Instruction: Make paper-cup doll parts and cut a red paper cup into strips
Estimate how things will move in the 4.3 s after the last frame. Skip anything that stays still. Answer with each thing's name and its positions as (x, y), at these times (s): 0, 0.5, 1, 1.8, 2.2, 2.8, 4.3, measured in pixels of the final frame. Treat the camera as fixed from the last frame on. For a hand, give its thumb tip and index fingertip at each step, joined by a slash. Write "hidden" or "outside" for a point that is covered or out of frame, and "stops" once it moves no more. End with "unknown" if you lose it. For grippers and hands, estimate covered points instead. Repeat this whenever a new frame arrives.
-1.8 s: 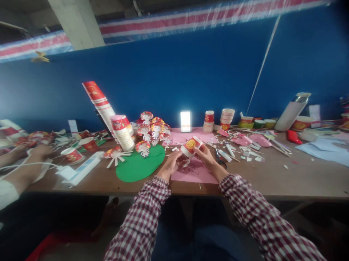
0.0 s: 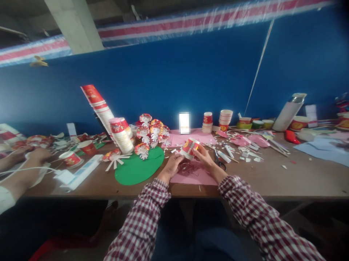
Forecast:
red and white paper cup: (190, 149) (190, 149) (187, 151) (181, 149) (180, 150) stops
left hand: (186, 156)/(187, 156) (185, 154)/(185, 154) (176, 149)/(177, 147) (178, 149)/(181, 149) (177, 149)/(179, 150) (182, 152)/(183, 151) (181, 151)/(181, 150)
right hand: (194, 148)/(192, 145) (194, 149)/(192, 145) (192, 151)/(189, 148) (190, 153)/(188, 150) (189, 156)/(190, 152) (193, 157)/(196, 157) (194, 156)/(193, 155)

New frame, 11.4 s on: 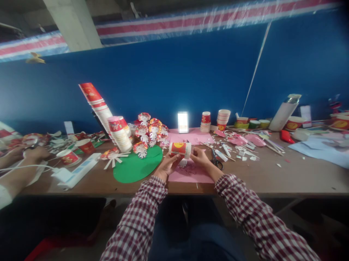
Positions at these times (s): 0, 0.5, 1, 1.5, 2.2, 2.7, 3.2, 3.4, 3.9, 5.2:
red and white paper cup: (181, 150) (179, 149) (178, 149) (178, 148) (179, 149) (179, 149) (180, 149) (179, 149) (180, 150) (173, 147)
left hand: (181, 155)/(181, 149) (180, 153)/(179, 148) (178, 151)/(178, 146) (178, 150)/(178, 146) (179, 151)/(178, 148) (179, 151)/(178, 148) (179, 152)/(179, 148) (179, 151)/(178, 147) (180, 152)/(179, 148) (170, 147)/(173, 146)
right hand: (188, 154)/(191, 155) (187, 158)/(188, 158) (189, 157)/(188, 158) (188, 156)/(187, 156) (190, 156)/(187, 156) (190, 156)/(188, 157) (190, 155)/(189, 157) (191, 154)/(189, 156) (190, 153)/(190, 157) (198, 175)/(196, 171)

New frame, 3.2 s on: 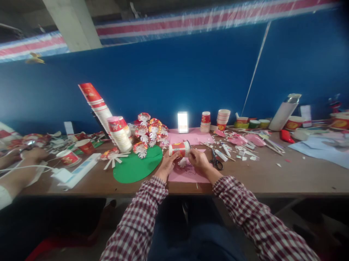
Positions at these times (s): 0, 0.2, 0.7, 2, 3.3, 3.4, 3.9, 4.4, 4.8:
black-handled scissors: (215, 160) (215, 160) (215, 160) (215, 160) (214, 160) (213, 160) (212, 159) (213, 158) (198, 159)
left hand: (179, 152)/(179, 148) (179, 151)/(178, 147) (180, 152)/(178, 148) (169, 147)/(172, 146) (174, 150)/(173, 152) (174, 150)/(174, 151) (174, 150)/(172, 150) (171, 148)/(171, 149) (171, 148)/(171, 147)
right hand: (190, 155)/(189, 157) (191, 154)/(189, 156) (190, 153)/(190, 157) (198, 175)/(196, 170) (212, 163)/(217, 165) (213, 164)/(217, 164) (213, 165)/(217, 162) (213, 162)/(211, 156) (196, 166)/(196, 157)

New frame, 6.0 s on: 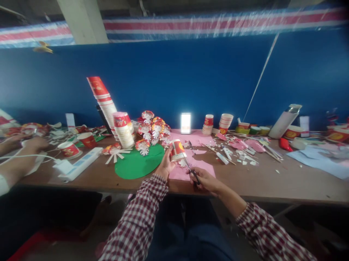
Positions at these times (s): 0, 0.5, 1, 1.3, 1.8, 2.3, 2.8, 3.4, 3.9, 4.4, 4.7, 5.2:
black-handled scissors: (191, 170) (190, 169) (190, 168) (190, 167) (190, 167) (190, 167) (190, 168) (191, 167) (191, 166) (192, 165) stops
left hand: (172, 146)/(176, 145) (173, 146)/(177, 146) (173, 146)/(177, 146) (174, 147)/(177, 146) (174, 146)/(178, 146) (174, 146)/(178, 146) (176, 147)/(178, 147) (176, 147)/(178, 147) (178, 148)/(179, 147) (179, 149)/(182, 147) stops
right hand: (189, 174)/(186, 174) (186, 171)/(184, 170) (186, 170)/(184, 170) (186, 169)/(185, 170) (186, 168)/(185, 170) (186, 170)/(184, 170) (186, 166)/(184, 167) (186, 165)/(185, 168) (185, 164)/(189, 170) (186, 162)/(189, 169) stops

